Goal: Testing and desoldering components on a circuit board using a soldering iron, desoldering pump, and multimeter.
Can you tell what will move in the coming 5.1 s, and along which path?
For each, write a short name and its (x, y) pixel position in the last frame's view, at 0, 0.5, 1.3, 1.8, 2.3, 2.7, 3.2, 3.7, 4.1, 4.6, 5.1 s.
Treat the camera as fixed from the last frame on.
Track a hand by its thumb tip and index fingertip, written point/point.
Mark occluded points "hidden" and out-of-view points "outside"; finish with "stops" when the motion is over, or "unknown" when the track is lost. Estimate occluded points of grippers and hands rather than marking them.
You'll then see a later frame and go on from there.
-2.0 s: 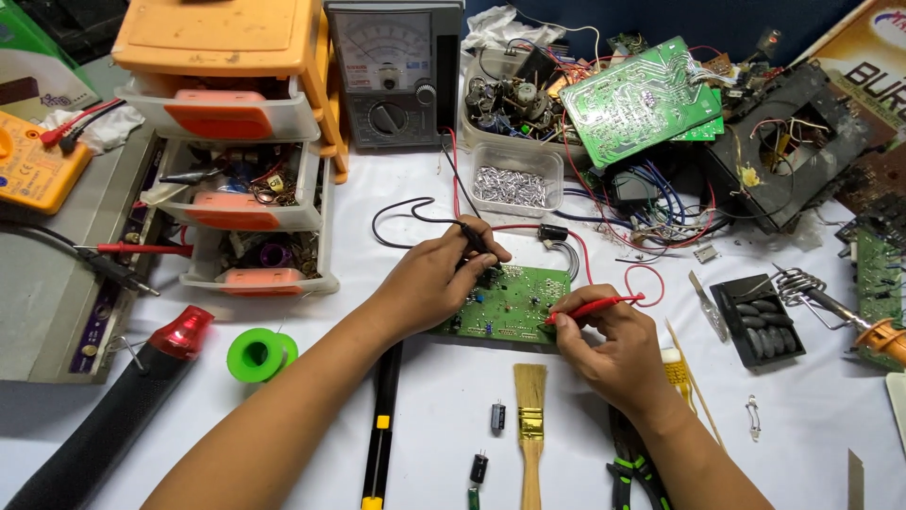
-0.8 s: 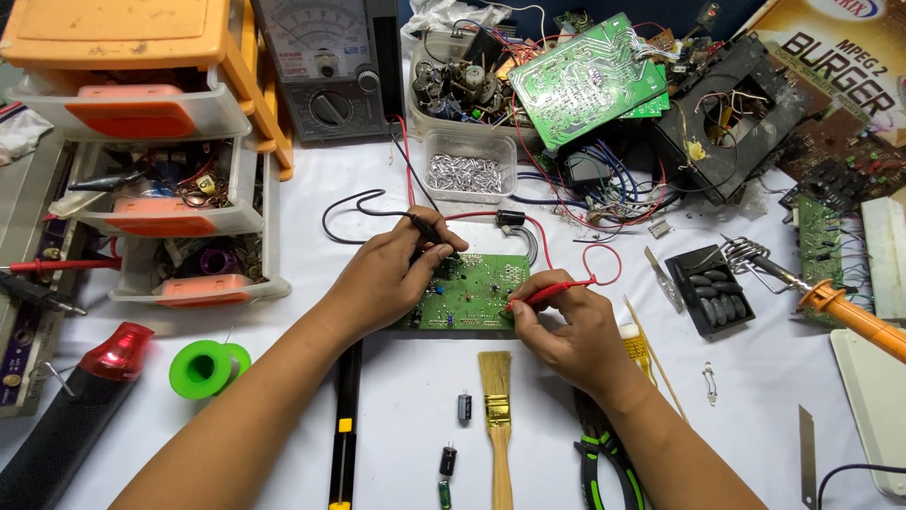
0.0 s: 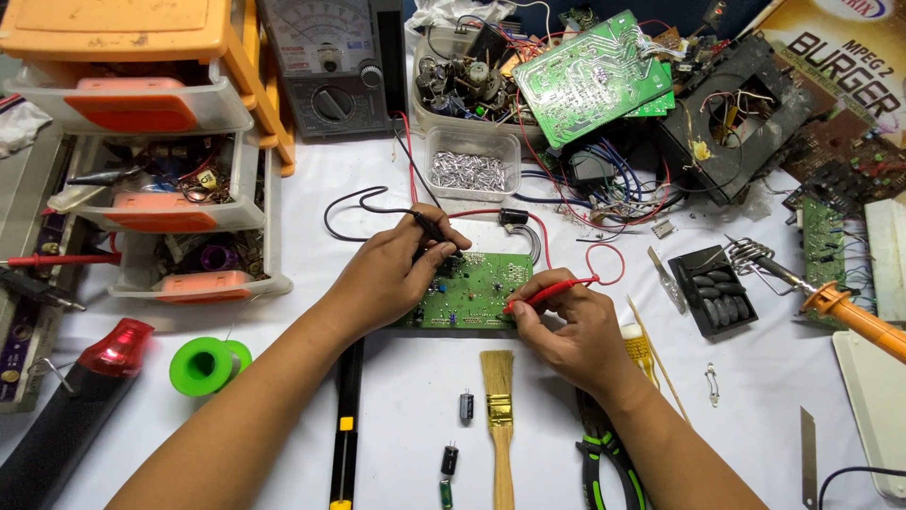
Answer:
red multimeter probe: (546, 293) (549, 292) (580, 260) (577, 263) (576, 265) (576, 265) (575, 265) (574, 265) (573, 264) (577, 269) (565, 277)
right hand: (519, 303)/(526, 295) (519, 306)/(526, 296) (550, 270)/(558, 263) (547, 273)/(554, 266) (549, 273)/(554, 266) (552, 274)/(556, 268) (550, 274)/(556, 267) (550, 274)/(555, 267) (548, 274)/(553, 266) (545, 279)/(552, 270) (539, 296)/(544, 285)

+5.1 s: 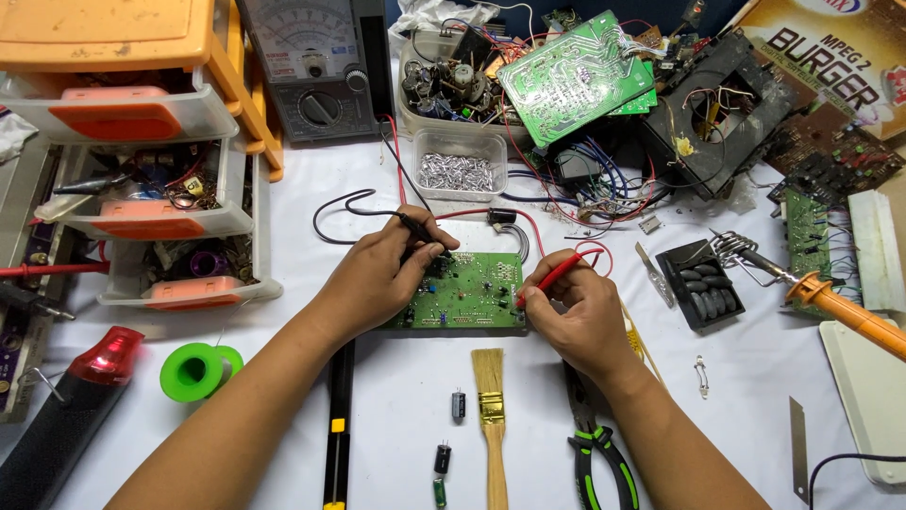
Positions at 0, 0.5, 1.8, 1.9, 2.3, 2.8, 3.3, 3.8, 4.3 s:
red multimeter probe: (553, 275) (550, 275) (551, 278) (553, 278) (540, 283) stops
right hand: (528, 294)/(533, 283) (527, 292)/(531, 283) (526, 293)/(530, 285) (525, 295)/(529, 287) (513, 299)/(519, 289) (510, 301)/(518, 292) (508, 303)/(515, 292) stops

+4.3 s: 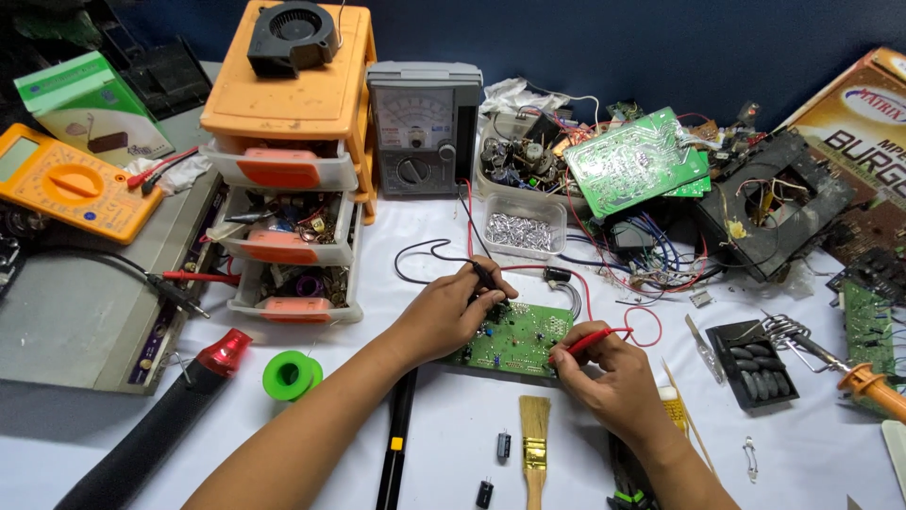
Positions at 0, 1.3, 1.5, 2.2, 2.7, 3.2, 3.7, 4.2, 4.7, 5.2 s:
black multimeter probe: (486, 278) (486, 277) (485, 277) (486, 279) (485, 277) (467, 252) (410, 303) stops
left hand: (498, 295)/(503, 290) (495, 294)/(501, 291) (495, 294)/(502, 292) (495, 295)/(497, 287) (495, 293)/(500, 290) (486, 274)/(485, 256) (426, 309)/(430, 304) stops

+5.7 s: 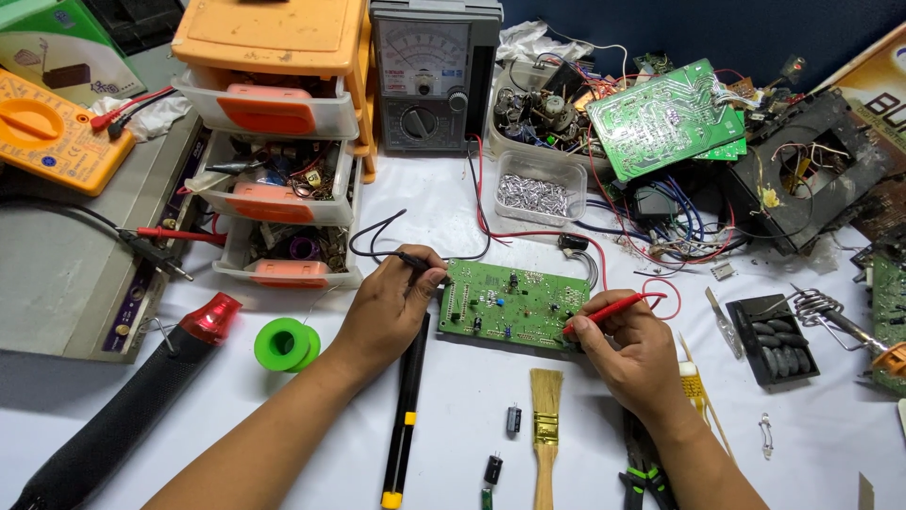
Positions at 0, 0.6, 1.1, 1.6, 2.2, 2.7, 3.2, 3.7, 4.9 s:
red multimeter probe: (607, 310) (606, 310) (606, 310) (628, 302) (605, 247) (610, 260) (604, 262) stops
right hand: (580, 323)/(586, 310) (581, 324)/(585, 309) (582, 324)/(586, 310) (597, 311)/(602, 301) (584, 253)/(587, 248) (586, 266)/(588, 261) stops

